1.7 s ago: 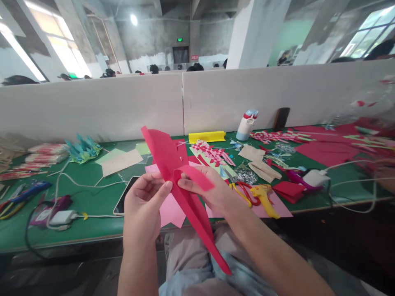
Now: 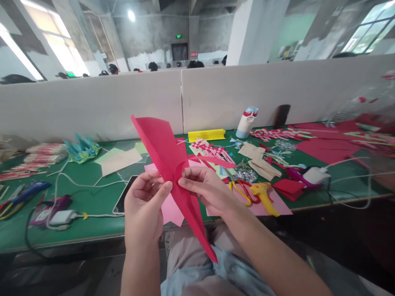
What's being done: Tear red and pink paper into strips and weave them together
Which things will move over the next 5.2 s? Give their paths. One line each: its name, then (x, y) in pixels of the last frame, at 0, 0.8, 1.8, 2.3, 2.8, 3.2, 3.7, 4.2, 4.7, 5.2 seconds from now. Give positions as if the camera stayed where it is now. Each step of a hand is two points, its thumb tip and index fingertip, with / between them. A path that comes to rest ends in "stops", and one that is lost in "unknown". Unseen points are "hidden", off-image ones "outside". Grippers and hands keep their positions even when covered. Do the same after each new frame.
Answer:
red paper sheet: (172, 173) (170, 172) (175, 167) (174, 163) (174, 169) (171, 170) (176, 174) (170, 170) (169, 171) (167, 167)
red paper strip: (196, 159) (170, 132) (208, 199) (204, 201) (223, 211) (208, 195) (196, 201) (198, 199) (201, 206) (208, 203)
left hand: (171, 181)/(160, 173) (169, 178)/(157, 173) (176, 183)/(167, 178) (173, 181)/(164, 179) (172, 180)/(163, 178) (168, 179)/(159, 175) (176, 185)/(166, 177) (173, 183)/(161, 175) (170, 181)/(159, 175) (169, 180)/(158, 176)
right hand: (179, 183)/(183, 181) (179, 188)/(181, 182) (180, 185)/(182, 181) (180, 186)/(183, 181) (179, 188)/(183, 188) (180, 192)/(180, 187) (179, 188)/(182, 185) (180, 186)/(180, 183) (180, 191)/(182, 188) (178, 198)/(184, 192)

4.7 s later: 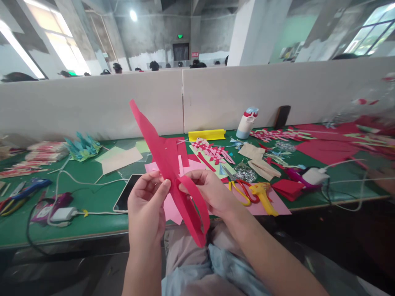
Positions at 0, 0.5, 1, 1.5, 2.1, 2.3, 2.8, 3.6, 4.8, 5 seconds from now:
red paper sheet: (169, 169) (168, 165) (171, 158) (167, 161) (162, 165) (164, 165) (170, 155) (166, 164) (174, 167) (176, 158)
red paper strip: (200, 203) (207, 200) (196, 202) (212, 204) (209, 204) (206, 204) (193, 202) (193, 207) (192, 209) (187, 213)
left hand: (170, 179)/(159, 173) (169, 178)/(158, 174) (177, 185)/(164, 177) (174, 182)/(162, 177) (170, 180)/(159, 177) (170, 179)/(159, 177) (177, 186)/(163, 178) (174, 183)/(160, 180) (179, 186)/(166, 183) (179, 186)/(164, 183)

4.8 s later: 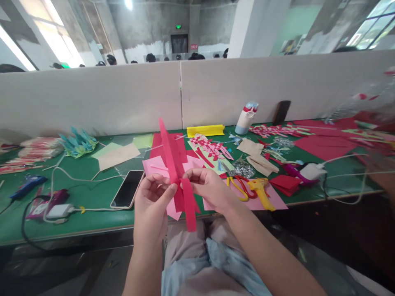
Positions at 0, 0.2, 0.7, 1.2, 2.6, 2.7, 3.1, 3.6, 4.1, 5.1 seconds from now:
red paper sheet: (171, 163) (173, 154) (169, 148) (167, 150) (194, 181) (198, 185) (202, 190) (201, 185) (206, 183) (204, 182)
red paper strip: (189, 206) (184, 210) (207, 212) (195, 204) (197, 215) (193, 214) (197, 221) (214, 222) (217, 226) (227, 225)
left hand: (177, 183)/(163, 179) (176, 182)/(161, 179) (173, 179)/(159, 180) (172, 178)/(158, 182) (181, 191)/(174, 189) (183, 195)/(181, 204) (194, 213)/(196, 225) (202, 215)/(204, 226) (204, 214)/(204, 225) (205, 212)/(207, 222)
right hand: (180, 188)/(183, 182) (180, 190)/(181, 185) (179, 189)/(182, 182) (179, 192)/(181, 187) (183, 201)/(185, 199) (185, 207)/(185, 203) (194, 220)/(195, 217) (205, 218)/(206, 217) (209, 220)/(208, 217) (211, 218)/(212, 218)

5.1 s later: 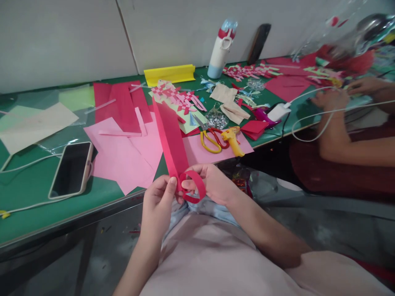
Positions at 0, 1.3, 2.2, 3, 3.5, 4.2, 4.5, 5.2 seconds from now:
red paper sheet: (171, 143) (168, 140) (170, 144) (146, 161) (156, 129) stops
red paper strip: (201, 187) (202, 198) (201, 198) (199, 136) (204, 134) (170, 139) (161, 128) (175, 125)
left hand: (174, 179)/(179, 188) (177, 174)/(180, 187) (175, 173)/(177, 185) (84, 152)/(99, 170) (122, 140)/(122, 139) (154, 120)/(158, 131) (167, 133)/(166, 143) (169, 151)/(170, 159)
right hand: (181, 185)/(184, 183) (186, 185)/(186, 181) (186, 185)/(191, 182) (205, 98)/(201, 98) (182, 86)/(179, 86) (147, 108)/(156, 120) (152, 95)/(165, 106) (183, 82)/(189, 92)

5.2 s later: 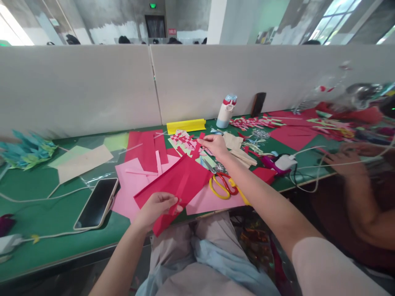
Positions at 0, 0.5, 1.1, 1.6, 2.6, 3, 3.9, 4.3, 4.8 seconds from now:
red paper strip: (187, 173) (179, 193) (189, 188) (188, 174) (189, 176) (186, 186) (176, 163) (169, 152) hidden
left hand: (180, 197)/(180, 204) (181, 189)/(180, 192) (188, 192)/(180, 185) (186, 192)/(179, 189) (179, 191)/(173, 190) (171, 200)/(165, 198) (166, 171)/(163, 169) (163, 155)/(160, 153) (136, 177)/(136, 175)
right hand: (196, 141)/(201, 146) (179, 195)/(175, 188) (192, 182)/(190, 191) (186, 173)/(193, 177) (192, 167)/(197, 169) (200, 163)/(200, 166) (192, 159)/(193, 162) (187, 151)/(189, 155) (177, 157)/(176, 158)

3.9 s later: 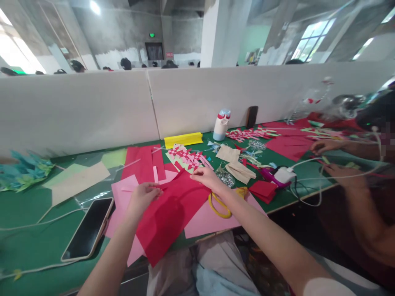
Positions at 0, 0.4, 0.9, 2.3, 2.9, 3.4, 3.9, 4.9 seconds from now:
red paper sheet: (171, 211) (171, 211) (164, 211) hidden hidden outside outside outside
red paper strip: (173, 180) (166, 168) hidden hidden hidden hidden hidden hidden
left hand: (163, 190)/(160, 187) (160, 172)/(158, 169) (132, 196)/(132, 194) (161, 190)/(169, 192) (152, 248)/(153, 251) outside/(167, 285) (167, 280)/(168, 280) (161, 276)/(163, 285)
right hand: (190, 176)/(191, 179) (184, 166)/(187, 170) (174, 173)/(174, 174) outside (188, 262)/(176, 249) outside/(172, 278) (172, 287)/(171, 274) (166, 293)/(169, 278)

